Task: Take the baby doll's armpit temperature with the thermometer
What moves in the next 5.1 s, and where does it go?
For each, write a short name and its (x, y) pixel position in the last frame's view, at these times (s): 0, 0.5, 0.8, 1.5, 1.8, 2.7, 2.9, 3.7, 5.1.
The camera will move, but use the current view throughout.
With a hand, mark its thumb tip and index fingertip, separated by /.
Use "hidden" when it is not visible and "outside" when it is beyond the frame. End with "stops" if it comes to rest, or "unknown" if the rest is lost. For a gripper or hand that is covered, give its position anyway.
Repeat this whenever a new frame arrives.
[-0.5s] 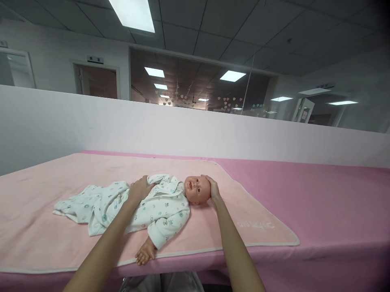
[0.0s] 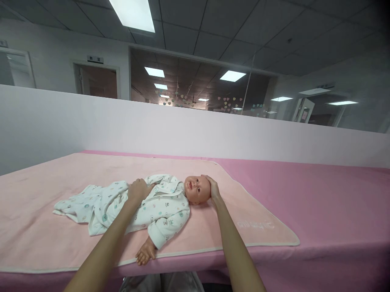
left hand: (156, 183)/(144, 186) (156, 182)/(145, 185) (155, 183)/(145, 185) (156, 183)/(145, 186) (156, 182)/(146, 184) (167, 193)/(168, 188) (165, 186)/(167, 186) (164, 184)/(165, 181) (150, 174)/(151, 175)

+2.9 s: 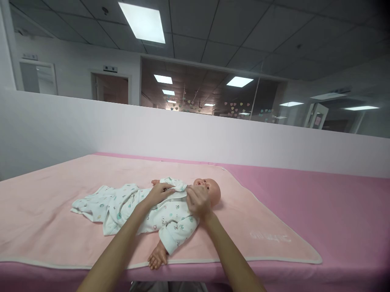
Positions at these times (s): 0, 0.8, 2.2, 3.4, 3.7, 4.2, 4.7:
glass thermometer with blue end: hidden hidden (173, 179) (213, 210) (227, 229) stops
left hand: (176, 190)/(177, 190) (174, 188)/(175, 185) (161, 178)/(163, 179) (175, 179)/(177, 175) (190, 192)/(190, 190) (182, 197)/(186, 195) (183, 196)/(189, 192)
right hand: (190, 195)/(185, 192) (183, 189)/(180, 187) (184, 180)/(184, 180) (222, 217)/(222, 216) (234, 235)/(233, 236) (185, 192)/(180, 190) (188, 196)/(182, 188)

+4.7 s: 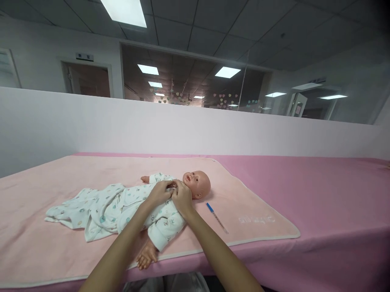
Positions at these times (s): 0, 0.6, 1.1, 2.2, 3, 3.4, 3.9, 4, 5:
left hand: (172, 191)/(179, 186) (174, 188)/(178, 181) (172, 187)/(178, 181) (167, 183)/(171, 181) (159, 195)/(162, 188) (158, 193)/(162, 188) (157, 191)/(161, 190) (158, 191)/(161, 191) (143, 205)/(149, 197)
right hand: (178, 190)/(172, 183) (178, 187)/(173, 183) (178, 186)/(173, 183) (178, 189)/(172, 189) (166, 189)/(165, 191) (166, 189)/(165, 190) (166, 189)/(165, 191) (166, 189)/(165, 191) (147, 198)/(149, 196)

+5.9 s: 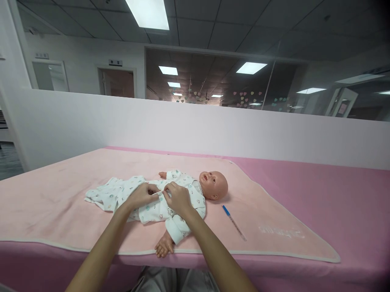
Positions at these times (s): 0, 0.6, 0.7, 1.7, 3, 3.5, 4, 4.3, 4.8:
glass thermometer with blue end: (234, 222) (234, 222) (234, 222) (234, 222) (215, 199) (186, 185) (205, 166) (191, 194) hidden
left hand: (158, 196)/(161, 198) (160, 194)/(161, 194) (160, 193)/(162, 191) (161, 198)/(162, 197) (182, 182)/(185, 181) (177, 178)/(178, 178) (172, 171)/(177, 170) (172, 171)/(177, 171) (166, 168)/(169, 165)
right hand: (165, 191)/(166, 191) (165, 191)/(166, 191) (165, 191)/(166, 191) (166, 190)/(166, 191) (228, 210)/(223, 209) (189, 180)/(185, 183) (206, 156)/(197, 171) (208, 170)/(213, 163) (214, 211)/(216, 223)

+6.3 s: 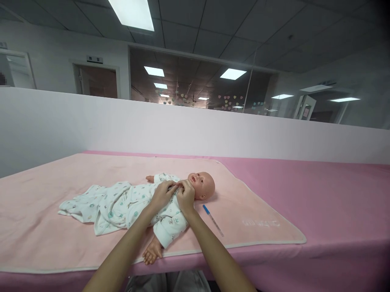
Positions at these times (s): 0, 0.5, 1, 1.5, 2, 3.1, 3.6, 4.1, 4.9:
left hand: (178, 186)/(181, 188) (173, 190)/(180, 183) (175, 187)/(180, 184) (175, 188)/(178, 188) (175, 189)/(180, 185) (162, 189)/(165, 191) (164, 188)/(165, 191) (164, 191)/(166, 193) (166, 189)/(168, 188)
right hand: (183, 189)/(177, 187) (180, 190)/(175, 186) (180, 190)/(174, 185) (181, 190)/(175, 184) (182, 188)/(177, 184) (175, 189)/(171, 186) stops

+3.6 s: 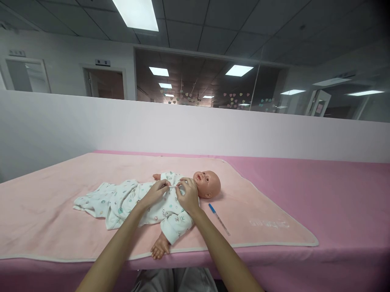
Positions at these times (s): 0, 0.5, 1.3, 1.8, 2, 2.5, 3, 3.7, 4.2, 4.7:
left hand: (170, 187)/(171, 189) (170, 190)/(172, 191) (172, 187)/(174, 187) (161, 182)/(165, 188) (157, 190)/(159, 195) (157, 192)/(157, 195) stops

